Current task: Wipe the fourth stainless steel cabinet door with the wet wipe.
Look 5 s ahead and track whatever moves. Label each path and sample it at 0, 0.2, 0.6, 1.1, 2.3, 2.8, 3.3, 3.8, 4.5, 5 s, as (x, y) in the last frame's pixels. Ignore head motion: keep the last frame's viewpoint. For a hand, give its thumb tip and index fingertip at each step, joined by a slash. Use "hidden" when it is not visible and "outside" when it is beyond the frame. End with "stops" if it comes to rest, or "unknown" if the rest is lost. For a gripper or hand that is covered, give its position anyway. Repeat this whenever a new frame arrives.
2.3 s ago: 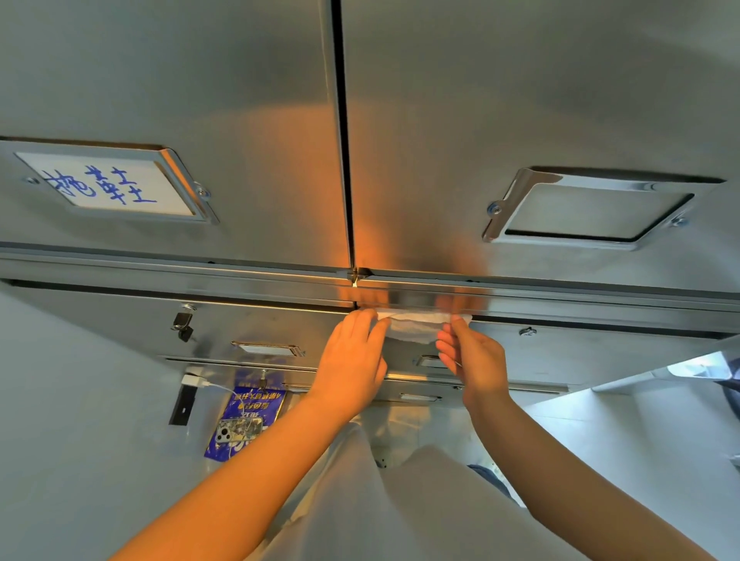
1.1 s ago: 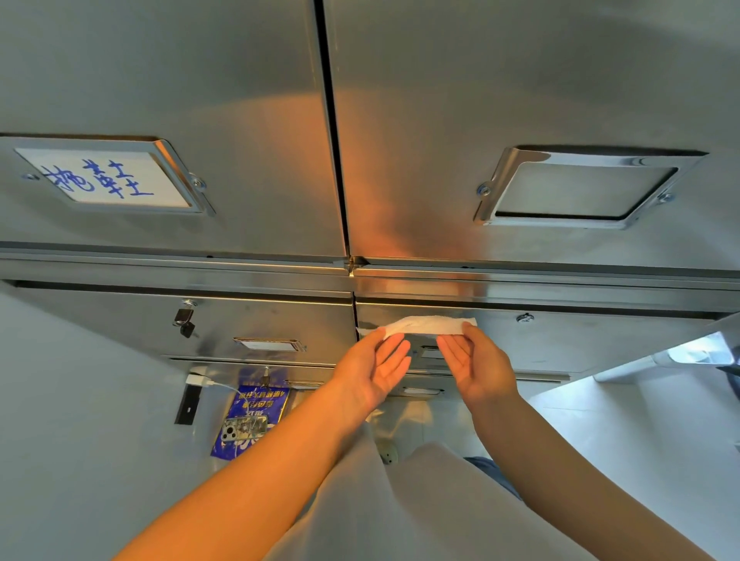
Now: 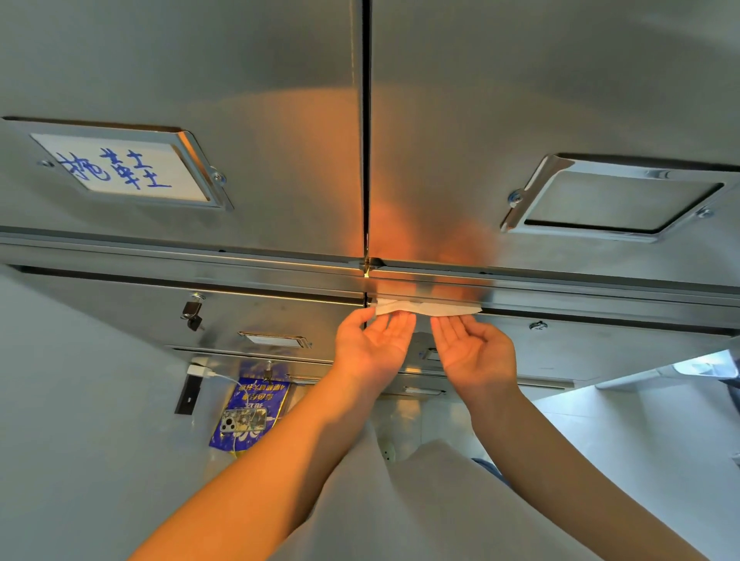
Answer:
white wet wipe: (425, 308) (426, 308) (417, 305) (481, 309) (673, 328) (445, 309) (413, 304) (524, 315) (707, 331) (660, 327)
left hand: (384, 306)/(403, 299) (387, 303)/(411, 295) (356, 293)/(391, 280) (428, 312)/(448, 293) (604, 316)/(618, 298) (380, 305)/(408, 287) (354, 303)/(383, 286) (466, 314)/(482, 292) (643, 320)/(674, 302) (595, 317)/(604, 298)
right hand: (457, 321)/(448, 302) (453, 319)/(443, 294) (459, 315)/(441, 290) (522, 321)/(505, 296) (724, 344)/(701, 309) (477, 320)/(474, 289) (444, 317)/(441, 289) (561, 327)/(552, 299) outside/(737, 313) (710, 342)/(695, 308)

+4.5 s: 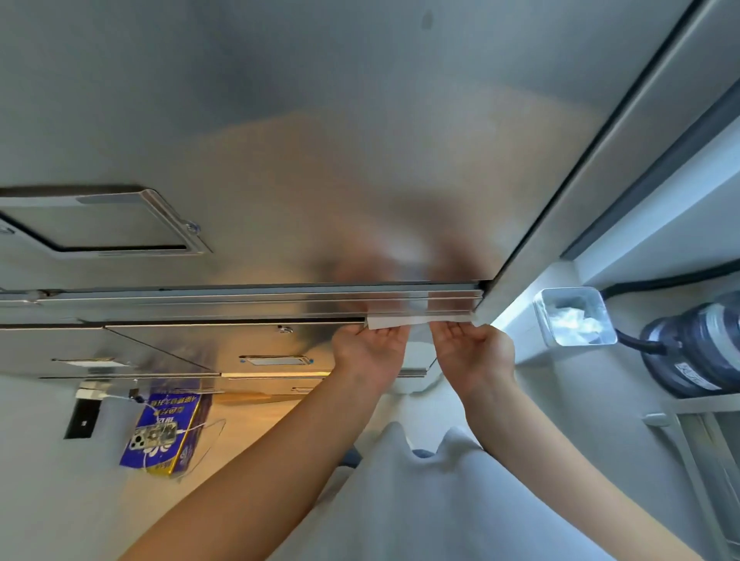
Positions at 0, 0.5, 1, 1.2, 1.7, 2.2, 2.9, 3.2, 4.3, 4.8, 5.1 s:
white wet wipe: (419, 320) (378, 321) (175, 323) (132, 325) (142, 323) (301, 323) (418, 320) (417, 322) (86, 368) (45, 338) (45, 341)
left hand: (366, 315)/(389, 295) (324, 316)/(346, 295) (129, 328)/(162, 305) (87, 337)/(130, 318) (98, 336)/(138, 315) (256, 327)/(276, 302) (378, 320)/(390, 300) (388, 323)/(389, 320) (48, 364)/(43, 364) outside/(11, 328) outside/(21, 320)
right hand: (456, 332)/(454, 299) (405, 334)/(407, 299) (188, 338)/(193, 313) (134, 340)/(147, 304) (146, 340)/(164, 303) (329, 333)/(323, 304) (455, 316)/(453, 312) (453, 321)/(447, 320) (131, 348)/(118, 351) (81, 333)/(83, 330) (64, 349)/(66, 323)

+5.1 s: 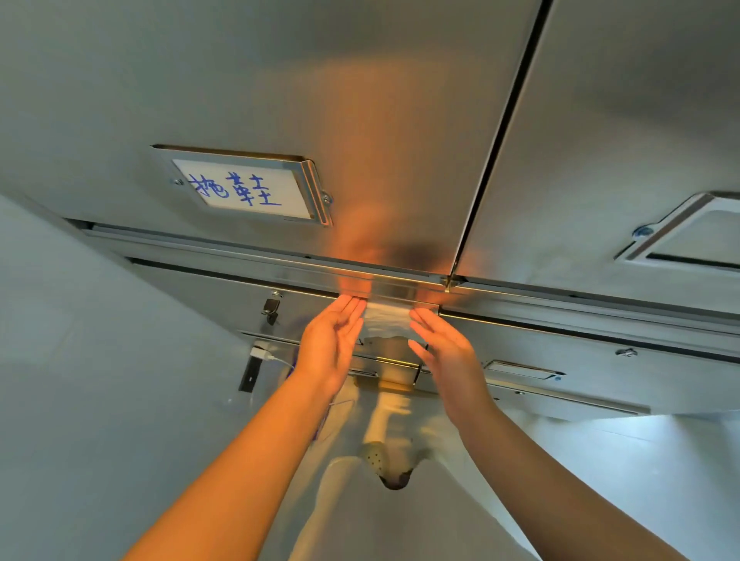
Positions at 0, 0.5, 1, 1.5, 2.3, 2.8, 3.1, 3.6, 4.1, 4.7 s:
white wet wipe: (390, 319) (387, 317) (302, 299) (163, 282) (276, 297) (402, 316) (383, 315) (218, 286) (164, 280) (303, 301)
left hand: (348, 318)/(353, 293) (380, 344)/(378, 304) (307, 322)/(304, 283) (163, 296)/(162, 262) (273, 320)/(279, 282) (394, 343)/(398, 298) (374, 339)/(379, 294) (215, 305)/(214, 265) (163, 309)/(158, 270) (303, 326)/(306, 283)
right hand: (420, 332)/(414, 305) (405, 358)/(398, 310) (303, 328)/(305, 280) (169, 311)/(166, 261) (279, 334)/(282, 283) (412, 372)/(416, 315) (377, 353)/(387, 301) (216, 332)/(228, 284) (165, 311)/(163, 263) (305, 339)/(310, 291)

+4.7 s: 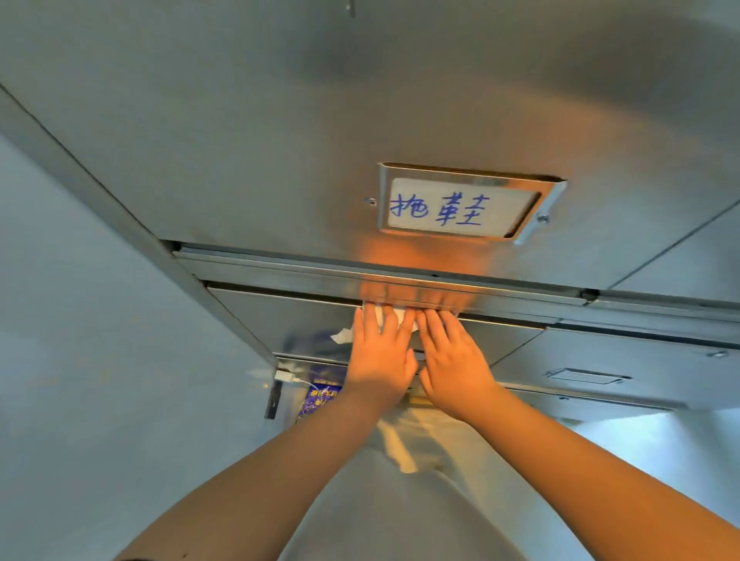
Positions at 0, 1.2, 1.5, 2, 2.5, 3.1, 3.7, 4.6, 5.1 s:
white wet wipe: (407, 320) (494, 335) (495, 336) (513, 337) (507, 331) (501, 328) (382, 311) (254, 292) (393, 309)
left hand: (409, 346)/(407, 301) (473, 365)/(479, 321) (475, 358)/(482, 321) (484, 320)/(493, 333) (478, 316)/(488, 319) (442, 308)/(480, 300) (321, 294)/(360, 290) (200, 291)/(236, 278) (338, 299)/(368, 295)
right hand: (413, 360)/(414, 310) (535, 327)/(512, 334) (533, 331)/(516, 330) (544, 331)/(531, 328) (546, 326)/(531, 321) (545, 332)/(518, 311) (424, 320)/(404, 300) (294, 297)/(277, 283) (439, 323)/(416, 309)

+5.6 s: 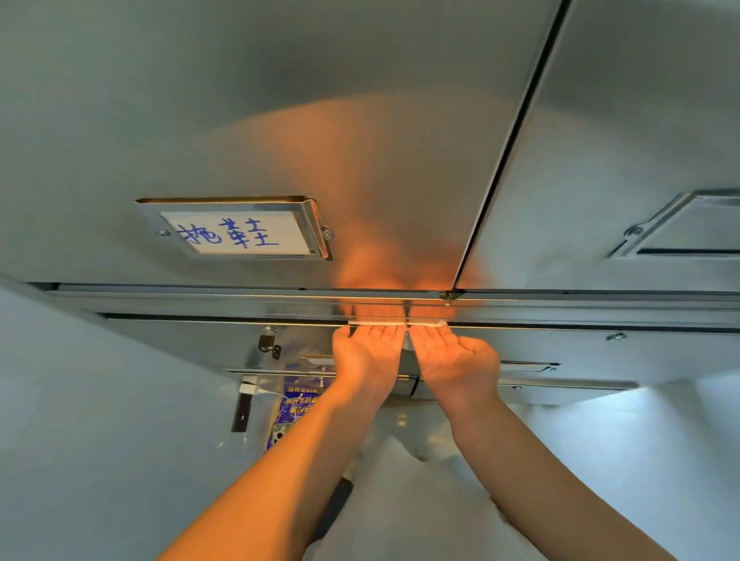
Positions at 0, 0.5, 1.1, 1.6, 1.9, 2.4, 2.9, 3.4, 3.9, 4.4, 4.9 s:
white wet wipe: (406, 327) (326, 324) (135, 319) (156, 321) (237, 323) (377, 327) (398, 331) (395, 334) (413, 361) (467, 404) (448, 410)
left hand: (353, 319)/(384, 304) (271, 316)/(305, 304) (85, 317)/(121, 299) (111, 325)/(144, 304) unknown
right hand: (436, 335)/(421, 333) (362, 330)/(343, 310) (167, 321)/(149, 303) (186, 320)/(169, 303) unknown

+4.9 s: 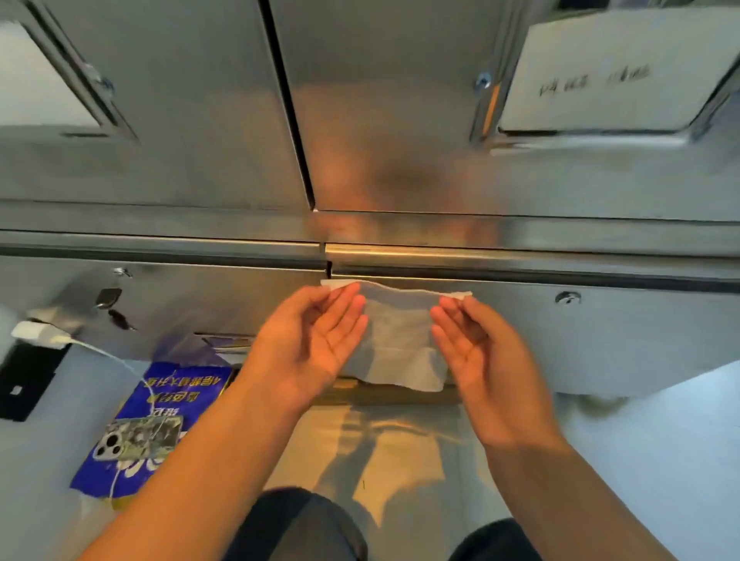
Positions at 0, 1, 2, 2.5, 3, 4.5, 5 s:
white wet wipe: (397, 331) (392, 301) outside (535, 305) (357, 296) (627, 310) (376, 296)
left hand: (337, 290)/(353, 288) (374, 313)/(375, 264) (699, 334)/(727, 280) (504, 321)/(517, 268) (345, 311)/(339, 264) (588, 329)/(612, 277) (361, 313)/(361, 265)
right hand: (461, 298)/(450, 297) (420, 321)/(409, 265) outside (539, 311)/(553, 271) (373, 306)/(365, 262) (635, 314)/(652, 274) (388, 307)/(388, 265)

